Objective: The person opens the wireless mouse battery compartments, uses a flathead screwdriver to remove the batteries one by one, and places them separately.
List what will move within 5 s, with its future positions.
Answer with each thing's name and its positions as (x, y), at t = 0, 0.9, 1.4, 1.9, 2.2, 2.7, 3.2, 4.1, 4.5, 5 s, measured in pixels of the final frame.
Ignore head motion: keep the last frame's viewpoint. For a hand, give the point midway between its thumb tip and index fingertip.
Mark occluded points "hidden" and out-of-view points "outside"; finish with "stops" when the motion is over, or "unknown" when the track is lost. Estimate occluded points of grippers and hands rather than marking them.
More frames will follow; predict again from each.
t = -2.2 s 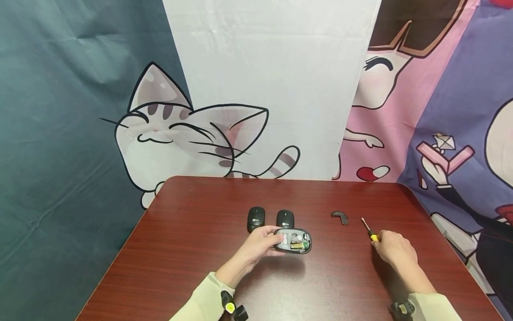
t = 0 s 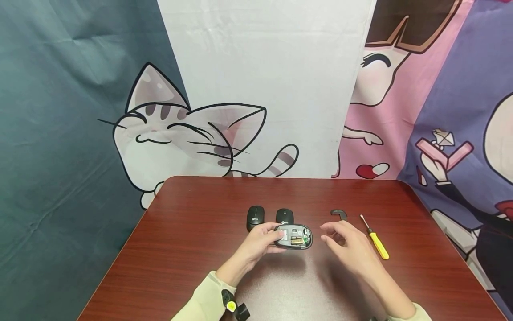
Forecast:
gold and green battery: (300, 241) (299, 241) (300, 242) (301, 244) (301, 244) (300, 240) (309, 228) (320, 217) stops
right hand: (323, 236) (312, 245) (309, 246) (308, 248) (308, 248) (310, 244) (319, 232) (329, 220) stops

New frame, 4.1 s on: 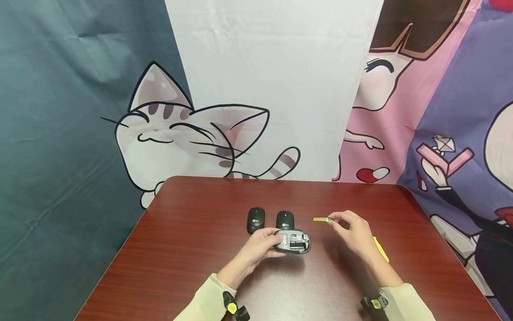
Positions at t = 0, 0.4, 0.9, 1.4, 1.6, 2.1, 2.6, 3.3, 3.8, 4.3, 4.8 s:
black wireless mouse: (292, 241) (294, 243) (298, 244) (299, 244) (301, 245) (306, 246) (311, 244) (318, 240) (326, 239) (333, 240) (336, 239)
left hand: (285, 238) (288, 239) (291, 240) (293, 242) (294, 241) (300, 242) (305, 240) (313, 236) (323, 237) (329, 237) (330, 236)
right hand: (330, 223) (331, 221) (331, 221) (328, 221) (330, 222) (330, 221) (333, 221) (341, 225) (347, 227) (351, 231) (352, 232)

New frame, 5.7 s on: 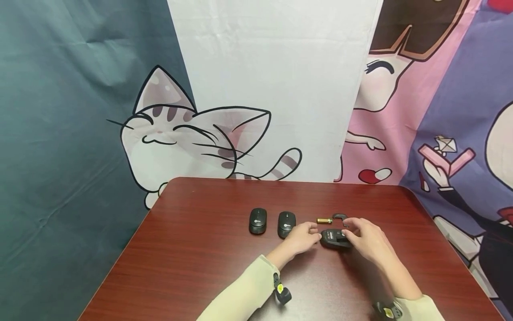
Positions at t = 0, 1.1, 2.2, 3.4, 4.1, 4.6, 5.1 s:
black wireless mouse: (286, 224) (286, 224) (287, 225) (287, 224) (289, 224) (289, 236) (289, 252)
black curved battery cover: hidden hidden hidden hidden hidden (291, 223) (291, 238)
left hand: (320, 232) (278, 228) (281, 228) (283, 225) (286, 224) (287, 228) (286, 240)
right hand: (344, 229) (312, 223) (291, 228) (290, 227) (293, 225) (293, 232) (292, 247)

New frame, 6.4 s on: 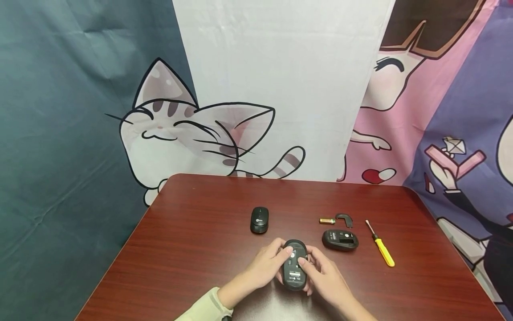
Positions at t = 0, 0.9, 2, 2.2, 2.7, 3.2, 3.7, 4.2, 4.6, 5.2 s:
black curved battery cover: (297, 246) (295, 245) (292, 243) (292, 241) (294, 222) (290, 213) (291, 211) (289, 213) stops
right hand: (297, 256) (299, 251) (296, 248) (296, 246) (298, 229) (293, 218) (293, 215) stops

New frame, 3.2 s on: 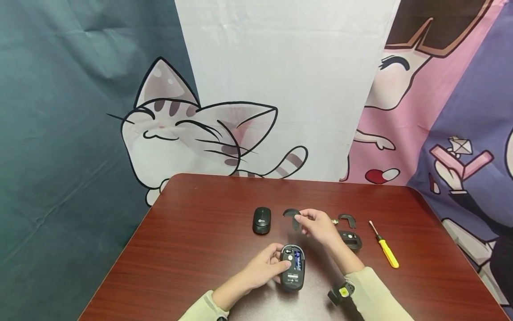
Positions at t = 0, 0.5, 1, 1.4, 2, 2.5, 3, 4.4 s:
right hand: (296, 219) (296, 215) (293, 216) (292, 218) (292, 216) (293, 215) (315, 210) (380, 229)

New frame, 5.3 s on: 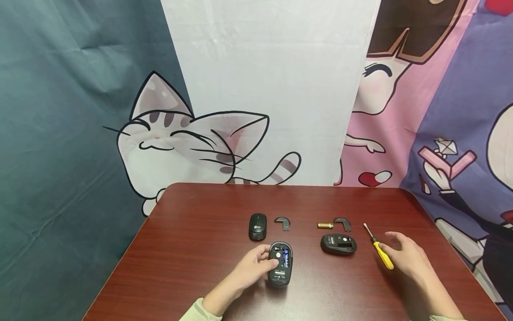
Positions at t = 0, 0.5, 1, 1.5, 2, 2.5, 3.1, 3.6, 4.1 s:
yellow-handled screwdriver: (378, 246) (378, 246) (378, 246) (380, 245) (387, 227) (384, 222) (381, 222) (370, 229) (355, 236)
black wireless mouse: (280, 264) (280, 264) (279, 264) (280, 265) (274, 258) (273, 255) (278, 251) (279, 246) (283, 245)
left hand: (278, 258) (278, 258) (278, 258) (278, 258) (275, 250) (273, 247) (277, 248) (278, 242) (282, 243)
right hand: (384, 239) (384, 248) (382, 251) (386, 252) (394, 233) (393, 226) (390, 224) (381, 227) (362, 233)

